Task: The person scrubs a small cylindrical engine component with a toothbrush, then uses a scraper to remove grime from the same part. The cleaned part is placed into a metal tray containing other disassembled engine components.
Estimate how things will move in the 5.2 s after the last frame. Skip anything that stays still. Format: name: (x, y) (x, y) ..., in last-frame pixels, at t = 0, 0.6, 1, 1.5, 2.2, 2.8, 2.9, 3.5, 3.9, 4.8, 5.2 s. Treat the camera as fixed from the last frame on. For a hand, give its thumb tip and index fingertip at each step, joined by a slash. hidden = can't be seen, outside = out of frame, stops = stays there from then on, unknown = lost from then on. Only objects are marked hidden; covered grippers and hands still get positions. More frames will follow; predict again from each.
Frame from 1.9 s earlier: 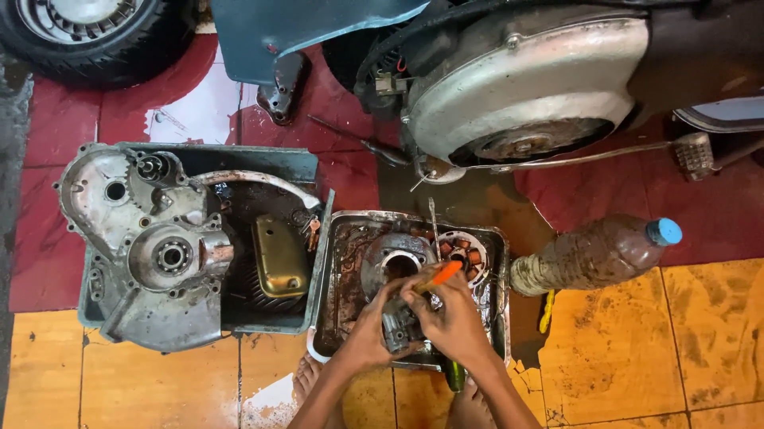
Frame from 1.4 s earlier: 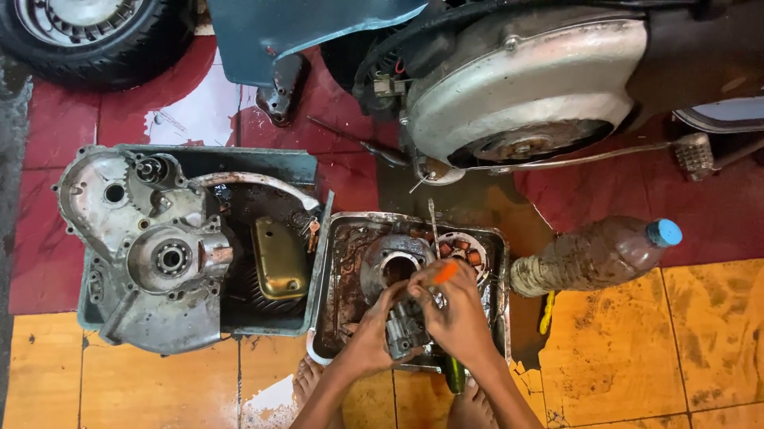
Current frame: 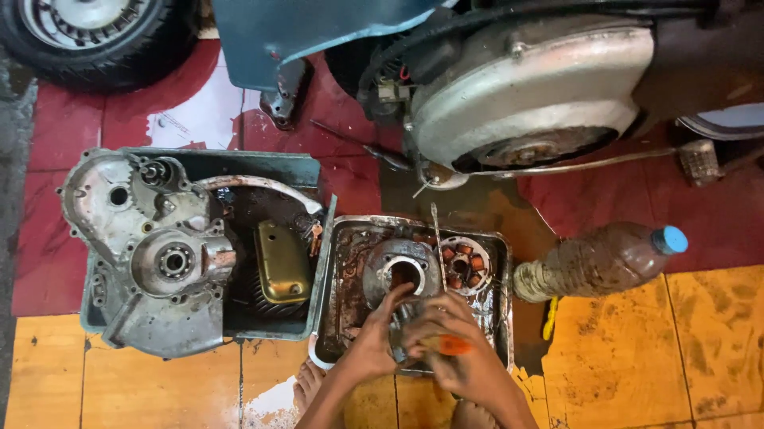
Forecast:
grey metal carburetor body: (403, 330) (402, 321) (401, 322) (405, 323) (404, 322) (398, 316) (399, 314) (397, 313) (398, 311) (388, 307) (384, 323)
brush with yellow and orange handle: (437, 342) (470, 351) (457, 349) (448, 370) (473, 374) (466, 367) (472, 369) (481, 355) (460, 367) (469, 355) (495, 342)
left hand: (426, 357)/(413, 284) (418, 353)/(407, 280) (420, 353)/(405, 281) (429, 359)/(410, 284) (423, 350)/(409, 285) (419, 339)/(400, 287) (421, 338)/(400, 286) (422, 339)/(394, 286) (415, 340)/(382, 285) (404, 338)/(384, 288) (373, 342)/(377, 329)
right hand: (419, 348)/(409, 345) (439, 343)/(435, 344) (436, 343)/(427, 336) (420, 358)/(418, 345) (439, 363)/(438, 348) (451, 362)/(440, 349) (442, 357)/(443, 354) (455, 340)/(454, 336) (438, 363)/(430, 349) (440, 348)/(439, 344) (452, 332)/(451, 327)

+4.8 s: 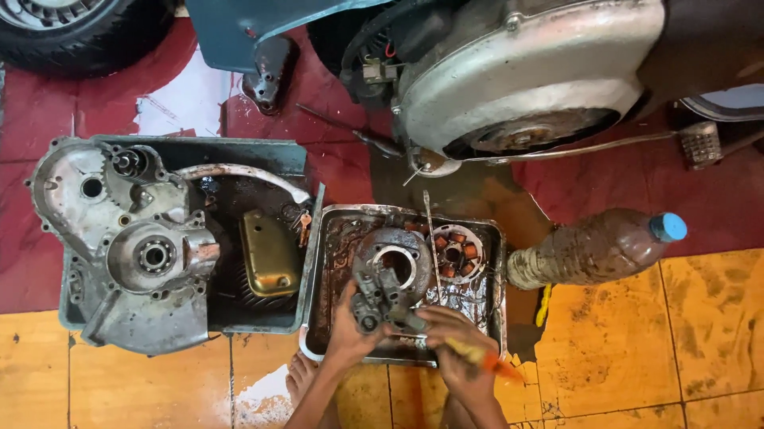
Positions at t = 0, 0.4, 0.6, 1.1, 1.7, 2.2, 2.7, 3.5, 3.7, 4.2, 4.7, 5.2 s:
grey metal carburetor body: (378, 298) (376, 312) (377, 314) (377, 313) (368, 287) (369, 286) (369, 286) (373, 295) (382, 310) (386, 316) (395, 319) (375, 306)
brush with yellow and orange handle: (460, 347) (486, 334) (477, 334) (469, 347) (432, 382) (418, 378) (432, 377) (464, 369) (450, 369) (460, 361) (446, 373) (482, 356)
left hand: (394, 330)/(375, 278) (364, 332)/(369, 319) (355, 316)/(363, 313) (363, 314)/(368, 303) (335, 281)/(371, 263) (336, 281)/(345, 274) (341, 281)/(363, 272) (389, 320)/(394, 288) (404, 341)/(387, 277) (409, 343)/(395, 277) (425, 351)/(392, 278) (405, 328)/(367, 270)
right hand: (430, 339)/(430, 336) (443, 323)/(441, 319) (435, 324)/(433, 318) (432, 344)/(427, 341) (411, 381)/(401, 363) (391, 357)/(398, 350) (407, 360)/(409, 349) (433, 351)/(430, 344) (421, 347)/(421, 348) (376, 311)/(369, 307) (420, 365)/(414, 348) (443, 363)/(449, 344)

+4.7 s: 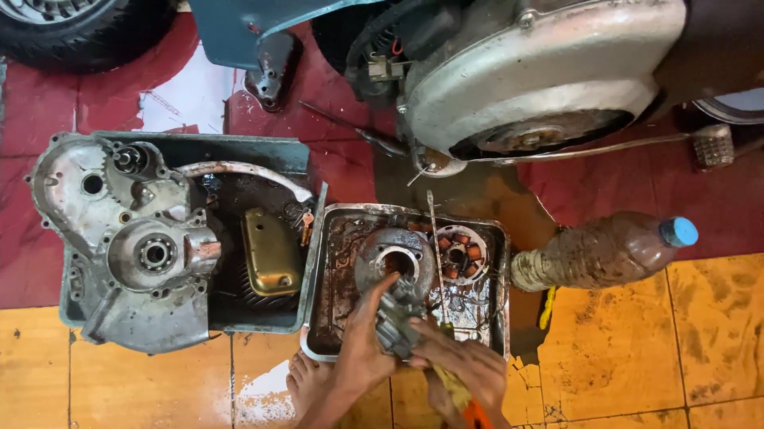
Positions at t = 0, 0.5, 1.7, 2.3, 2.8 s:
grey metal carburetor body: (398, 323) (377, 310) (384, 331) (393, 340) (396, 343)
brush with yellow and orange handle: (448, 379) (485, 362) (501, 332) (510, 331) (513, 343)
left hand: (427, 356)/(394, 281) (407, 332)/(369, 273) (409, 366)/(389, 297) (421, 365)/(394, 305) (415, 377)/(383, 313)
right hand: (422, 370)/(416, 353) (445, 369)/(452, 350) (470, 325)/(465, 322) (485, 331)/(476, 329) (489, 343)/(479, 341)

